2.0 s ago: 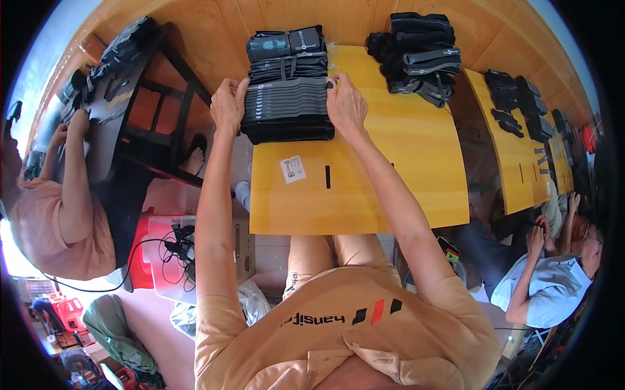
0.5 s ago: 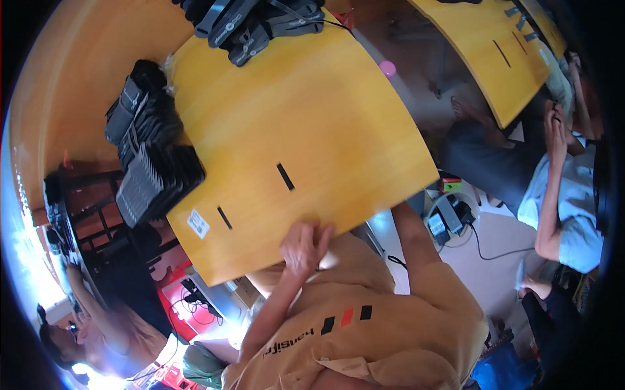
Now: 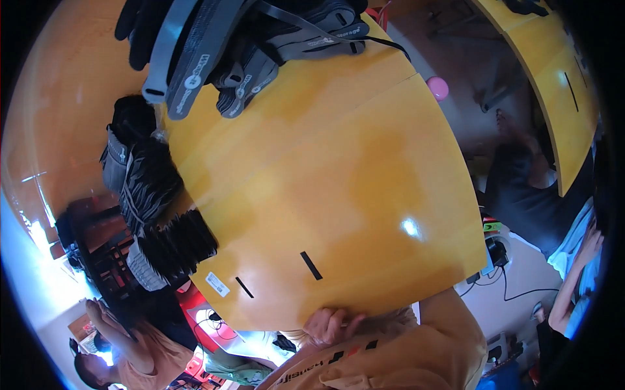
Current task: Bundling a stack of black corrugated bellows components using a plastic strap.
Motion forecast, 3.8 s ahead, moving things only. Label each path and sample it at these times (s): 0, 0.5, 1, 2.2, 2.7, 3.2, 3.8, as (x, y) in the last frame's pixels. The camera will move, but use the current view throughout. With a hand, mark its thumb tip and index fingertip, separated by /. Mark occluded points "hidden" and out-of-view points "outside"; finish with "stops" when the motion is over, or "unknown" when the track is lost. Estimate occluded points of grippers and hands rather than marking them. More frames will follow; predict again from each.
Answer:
long thin grey-black strap: hidden hidden hidden (262, 347) (263, 365) (205, 355) (215, 362)
long thin grey-black strap: hidden hidden hidden (403, 328) (379, 340) (501, 320) (439, 206)
left hand: (360, 311)/(343, 313) (362, 312)/(345, 312) (366, 297)/(348, 300) (251, 350)/(253, 357) (258, 364)/(252, 369) (196, 352)/(208, 359) (206, 356)/(216, 363)
right hand: (372, 153)/(370, 155) (392, 151)/(390, 154) (443, 191)/(441, 193) (425, 334)/(415, 332) (395, 347)/(397, 340) (518, 303)/(507, 289) (412, 158)/(393, 153)

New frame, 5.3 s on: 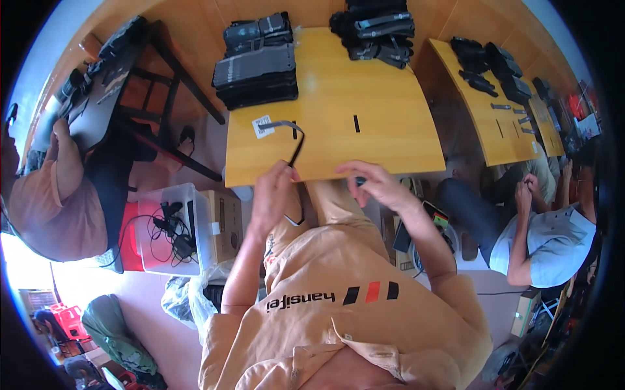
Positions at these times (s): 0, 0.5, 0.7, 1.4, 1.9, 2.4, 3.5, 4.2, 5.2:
stack of black and grey ribbed pieces: (256, 77) (256, 77) (256, 77) (256, 77) (256, 77) (256, 77) (256, 77) (259, 83) (285, 82)
long thin grey-black strap: (294, 159) (313, 155) (313, 138) (312, 137) (289, 109) (254, 74) (260, 84) (261, 87) (283, 86)
left hand: (289, 167)/(293, 177) (296, 163)/(300, 179) (291, 150)/(296, 167) (298, 151)/(305, 164) (268, 151)/(277, 156) (255, 110)/(262, 111) (260, 105)/(264, 114) (259, 108)/(268, 115) (270, 115)/(277, 114)
right hand: (358, 189)/(342, 175) (333, 124)/(326, 133) (356, 106)/(343, 110) (323, 120)/(315, 120) (303, 74)/(296, 78) (251, 43)/(250, 47) (261, 63)/(264, 65) (265, 65)/(262, 77) (298, 63)/(292, 74)

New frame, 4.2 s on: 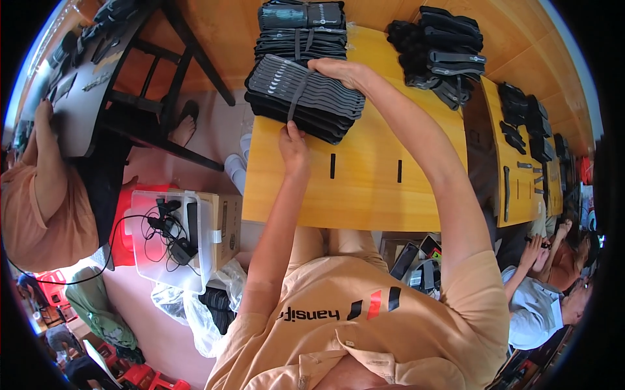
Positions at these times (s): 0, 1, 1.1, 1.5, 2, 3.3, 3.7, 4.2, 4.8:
stack of black and grey ribbed pieces: (304, 97) (338, 103) (343, 103) (365, 115) (379, 137) (420, 145) (415, 143) (412, 168) (420, 188)
long thin grey-black strap: (298, 93) (326, 96) (332, 97) (357, 111) (357, 135) (439, 161) (433, 179) (417, 196) (424, 176)
left hand: (291, 119)/(299, 127) (302, 128)/(310, 128) (303, 126)/(313, 126) (312, 121)/(323, 123) (318, 119)/(330, 116) (387, 91)/(390, 104) (385, 115)/(382, 125) (375, 168)/(375, 175) (381, 172)/(386, 172)
right hand: (310, 66)/(303, 81) (351, 75)/(339, 85) (357, 79)/(344, 88) (382, 94)/(373, 100) (395, 109)/(372, 110) (405, 141)/(401, 119) (394, 159)/(406, 135) (394, 177)/(397, 154) (415, 171)/(403, 159)

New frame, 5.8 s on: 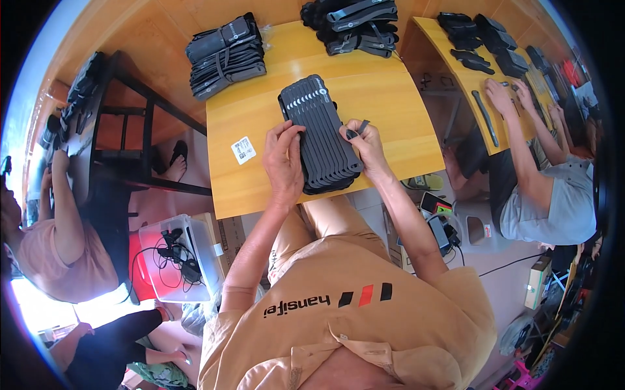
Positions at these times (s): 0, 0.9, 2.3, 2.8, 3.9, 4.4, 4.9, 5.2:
long thin grey-black strap: (360, 129) (350, 131) (360, 163) (330, 139) (300, 112) (361, 160) (316, 124) (316, 126)
left hand: (296, 136)/(300, 128) (298, 128)/(304, 125) (331, 173)/(327, 134) (330, 171)/(310, 114) (328, 173)/(315, 121) (327, 173)/(312, 122) (328, 172)/(307, 130) (328, 171)/(305, 127)
right hand: (340, 129)/(351, 141) (330, 141)/(337, 123) (388, 160)/(380, 157) (325, 143)/(320, 130) (312, 98)/(311, 91) (326, 103)/(321, 96) (341, 136)/(339, 133) (340, 143)/(338, 140)

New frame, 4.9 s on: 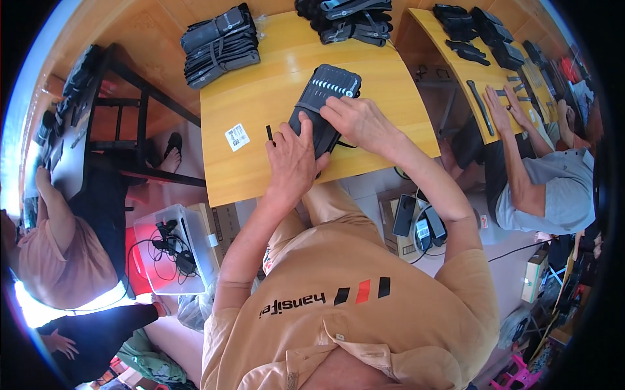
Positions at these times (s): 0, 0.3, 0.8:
long thin grey-black strap: (310, 108) (309, 111) (325, 119)
left hand: (322, 158)/(301, 115) (322, 157)/(299, 113) (327, 143)/(305, 95)

